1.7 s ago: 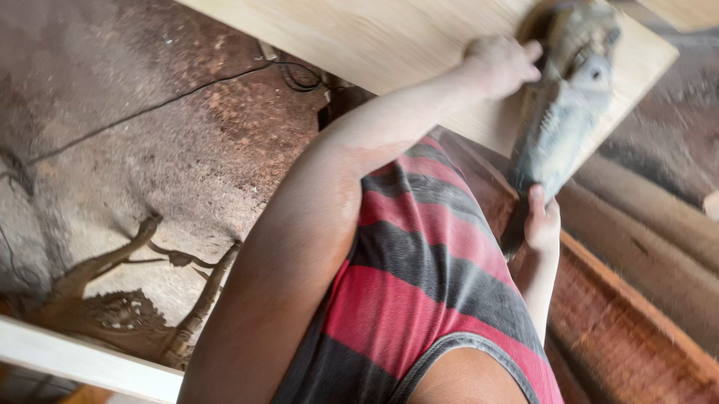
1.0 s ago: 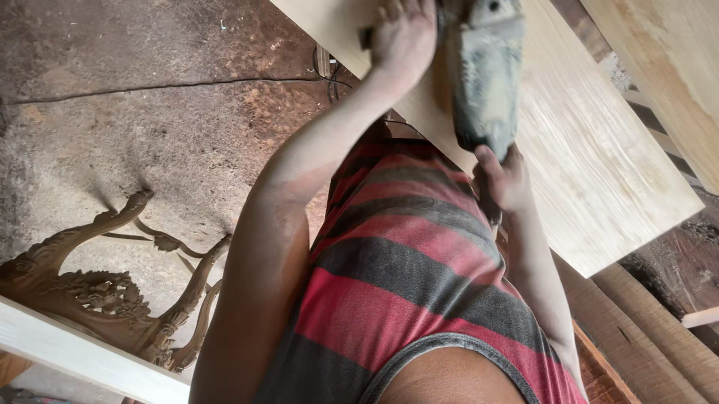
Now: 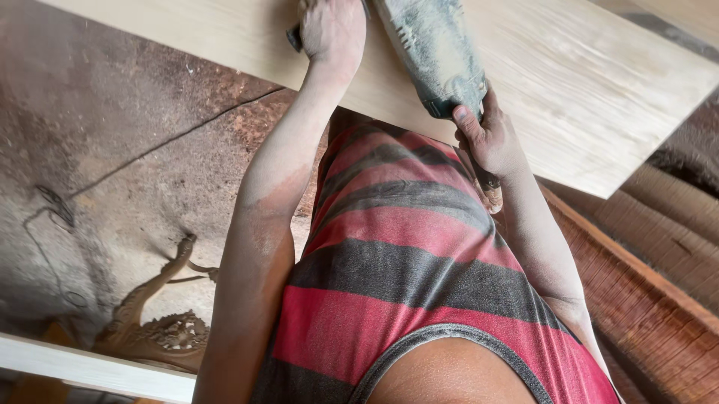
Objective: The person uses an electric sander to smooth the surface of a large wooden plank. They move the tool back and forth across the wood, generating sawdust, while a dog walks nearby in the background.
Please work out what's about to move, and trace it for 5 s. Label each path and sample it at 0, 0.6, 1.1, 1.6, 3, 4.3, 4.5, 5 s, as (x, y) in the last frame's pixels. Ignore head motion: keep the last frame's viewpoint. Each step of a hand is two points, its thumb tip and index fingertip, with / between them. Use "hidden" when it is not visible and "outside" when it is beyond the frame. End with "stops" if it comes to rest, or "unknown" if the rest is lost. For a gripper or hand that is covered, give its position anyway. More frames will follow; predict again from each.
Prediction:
dusty electric sander: (430, 39) (563, 113) (645, 157) (631, 160) (599, 184) (598, 214) (608, 188) (477, 128)
left hand: outside/(338, 3) (501, 57)/(497, 53) unknown
right hand: (456, 105)/(479, 73) (568, 184)/(584, 159) (625, 214)/(626, 198) (608, 220)/(605, 208) (571, 243)/(566, 231) (558, 263)/(549, 248) (566, 250)/(558, 236) (471, 201)/(481, 185)

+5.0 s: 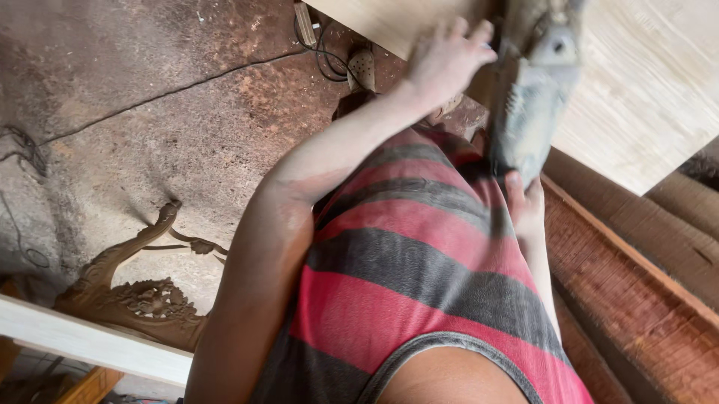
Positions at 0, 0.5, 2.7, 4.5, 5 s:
dusty electric sander: (534, 88) (453, 56) (485, 95) (626, 215) (599, 204)
left hand: (492, 54)/(482, 19) (391, 4)/(374, 4) (419, 50)/(415, 45) unknown
right hand: (513, 171)/(520, 158) (454, 125)/(483, 96) (491, 157)/(514, 136) (591, 261)/(601, 252) (561, 255)/(575, 243)

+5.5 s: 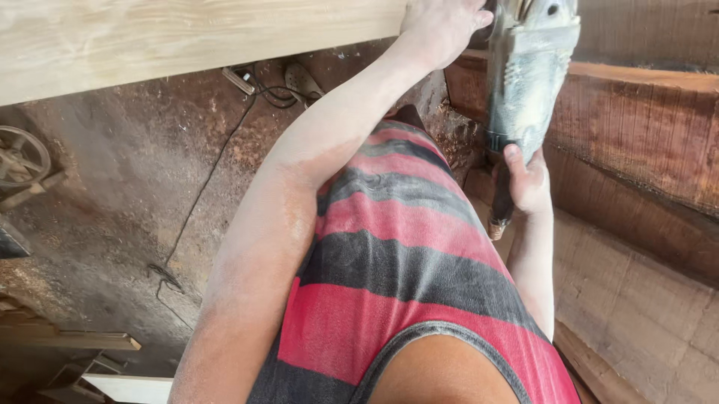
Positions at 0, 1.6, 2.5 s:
dusty electric sander: (531, 67) (507, 74) (489, 65)
right hand: (509, 147)/(517, 133) (485, 154)/(494, 144) (484, 152)/(488, 140)

